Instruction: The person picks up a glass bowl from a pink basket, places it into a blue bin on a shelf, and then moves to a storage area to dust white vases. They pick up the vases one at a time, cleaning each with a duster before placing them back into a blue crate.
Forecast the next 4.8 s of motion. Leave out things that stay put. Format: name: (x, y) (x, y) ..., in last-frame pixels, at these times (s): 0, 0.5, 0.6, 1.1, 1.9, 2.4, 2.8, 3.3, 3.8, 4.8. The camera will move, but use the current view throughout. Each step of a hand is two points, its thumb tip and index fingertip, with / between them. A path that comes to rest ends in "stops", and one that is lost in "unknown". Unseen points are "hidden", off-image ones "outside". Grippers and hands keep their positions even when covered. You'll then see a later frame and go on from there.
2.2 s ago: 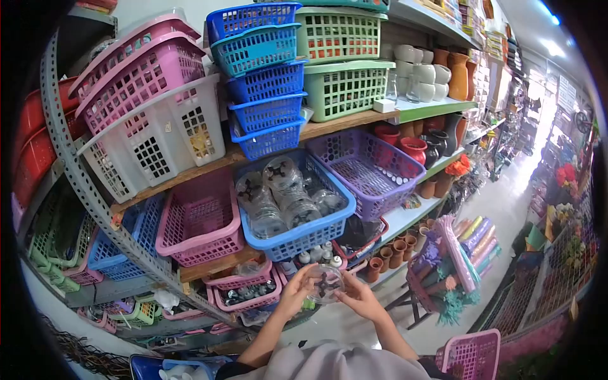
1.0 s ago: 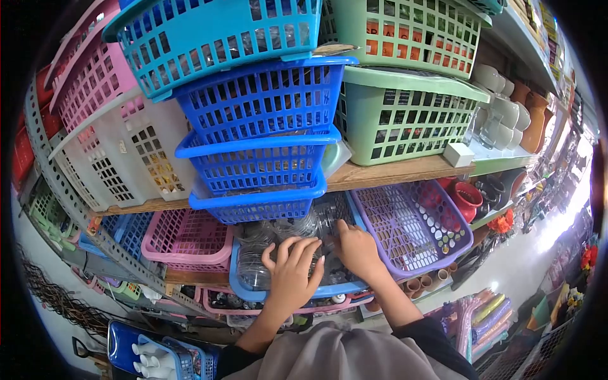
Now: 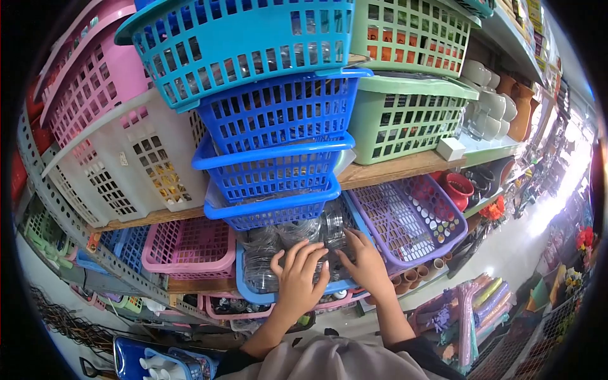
left hand: (325, 267)/(325, 253) (358, 338)/(365, 332) (365, 355)/(373, 349) outside outside outside unknown
right hand: (340, 253)/(348, 232) (374, 342)/(378, 330) (384, 361)/(387, 352) outside outside unknown

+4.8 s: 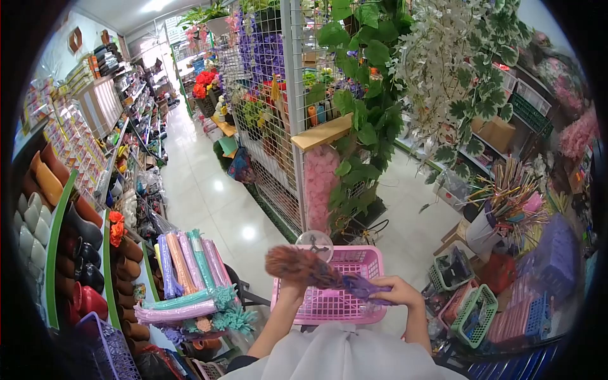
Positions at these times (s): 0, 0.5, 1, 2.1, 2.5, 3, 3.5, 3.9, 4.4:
clear glass bowl: (314, 247) (305, 255) (301, 264) (313, 273) (325, 279) (316, 289) (329, 293) (294, 320) outside
purple and brown duster: (336, 279) (341, 311) (345, 260) (343, 266) (348, 270) (342, 283) (347, 290) stops
left hand: (306, 260)/(305, 254) (305, 266)/(296, 260) (307, 270)/(294, 268) (299, 262)/(308, 254) (309, 265)/(322, 257) (301, 290)/(309, 288) (316, 294)/(322, 291) (285, 324)/(281, 313) outside
right hand: (373, 292)/(369, 277) (383, 310)/(372, 297) (371, 294)/(367, 277) (372, 294)/(366, 279) (376, 291)/(373, 277) (366, 295)/(364, 283) (362, 296)/(360, 283) (307, 318)/(300, 306) outside

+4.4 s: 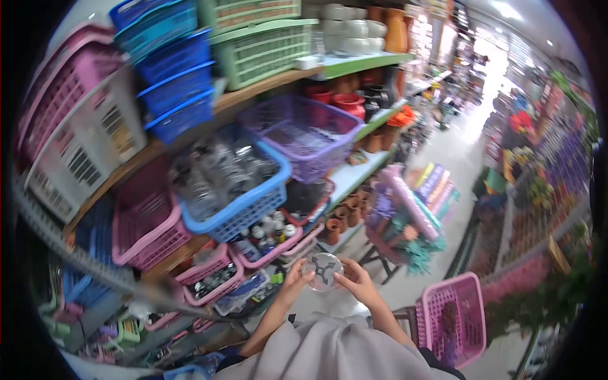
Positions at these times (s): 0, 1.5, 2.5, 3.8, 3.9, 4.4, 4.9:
clear glass bowl: (322, 272) (246, 142) (249, 138) hidden hidden hidden hidden
purple and brown duster: (449, 337) hidden hidden (441, 341) (439, 341) (465, 344) (451, 345)
left hand: (313, 273)/(313, 259) (247, 153)/(232, 143) (275, 184)/(266, 163) (459, 349)/(463, 345) (456, 353)/(458, 348) (437, 366)/(433, 358) (469, 315)/(471, 323)
right hand: (337, 275)/(336, 260) (257, 147)/(253, 128) (280, 173)/(287, 146) (441, 378)/(448, 378) (441, 378)/(444, 379) outside outside

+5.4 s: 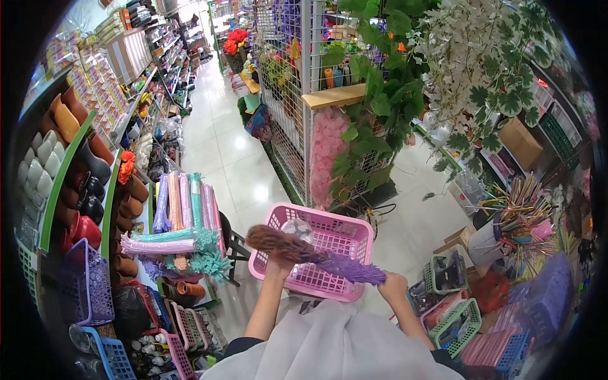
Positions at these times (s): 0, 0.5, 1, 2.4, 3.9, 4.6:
clear glass bowl: (296, 233) (286, 229) (314, 244) (285, 221) hidden hidden
purple and brown duster: (320, 257) (309, 247) (335, 168) (315, 252) (323, 241) (310, 244)
left hand: (277, 238)/(289, 228) (263, 234)/(276, 224) (315, 270)/(307, 262) (264, 229)/(277, 221) (276, 231)/(271, 222) (269, 233)/(270, 226)
right hand: (376, 279)/(380, 278) (364, 274)/(369, 274) (336, 232)/(338, 248) (370, 282)/(378, 282) (380, 272)/(385, 273) (368, 272)/(373, 271)

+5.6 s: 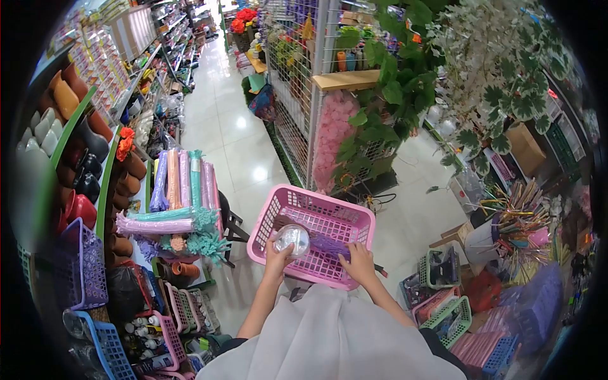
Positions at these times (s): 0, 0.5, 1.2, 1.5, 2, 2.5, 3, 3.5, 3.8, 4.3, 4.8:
clear glass bowl: (293, 241) (222, 282) (130, 362) (85, 340) (84, 332) (84, 332) (84, 332) hidden hidden hidden hidden
purple and brown duster: (322, 244) (311, 238) (311, 238) (311, 238) (311, 238) (311, 238) (311, 238) (311, 238) (316, 240) (318, 240) (333, 304)
left hand: (292, 245)/(279, 238) (217, 291)/(202, 279) (129, 372)/(116, 368) (86, 357)/(74, 351) (82, 346)/(75, 343) (95, 338)/(87, 332) (179, 315)/(174, 305) (265, 271)/(266, 261) (282, 254)/(283, 243) (284, 242)/(286, 232) (301, 283)/(308, 279)
right hand: (341, 258)/(350, 247) (225, 283)/(227, 275) (125, 357)/(119, 349) (82, 335)/(76, 326) (79, 328)/(70, 319) (95, 327)/(83, 317) (188, 312)/(182, 302) (321, 268)/(325, 259) (341, 263)/(345, 245) (336, 275)/(347, 264) (310, 348)/(326, 349)

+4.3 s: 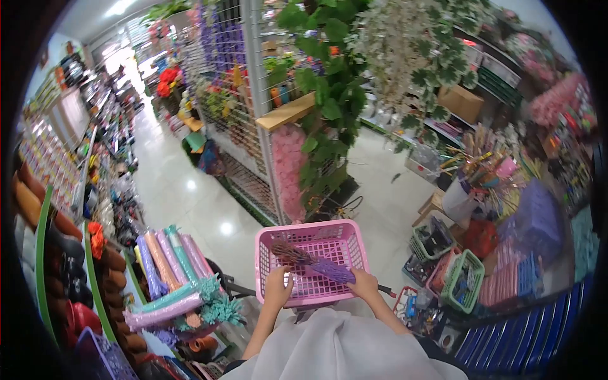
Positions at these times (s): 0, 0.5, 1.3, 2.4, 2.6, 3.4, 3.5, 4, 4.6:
purple and brown duster: (316, 264) (358, 311) outside hidden hidden hidden hidden outside hidden
left hand: (291, 278)/(289, 269) (323, 306)/(327, 299) outside outside unknown
right hand: (348, 286)/(353, 273) (361, 355)/(374, 350) outside unknown

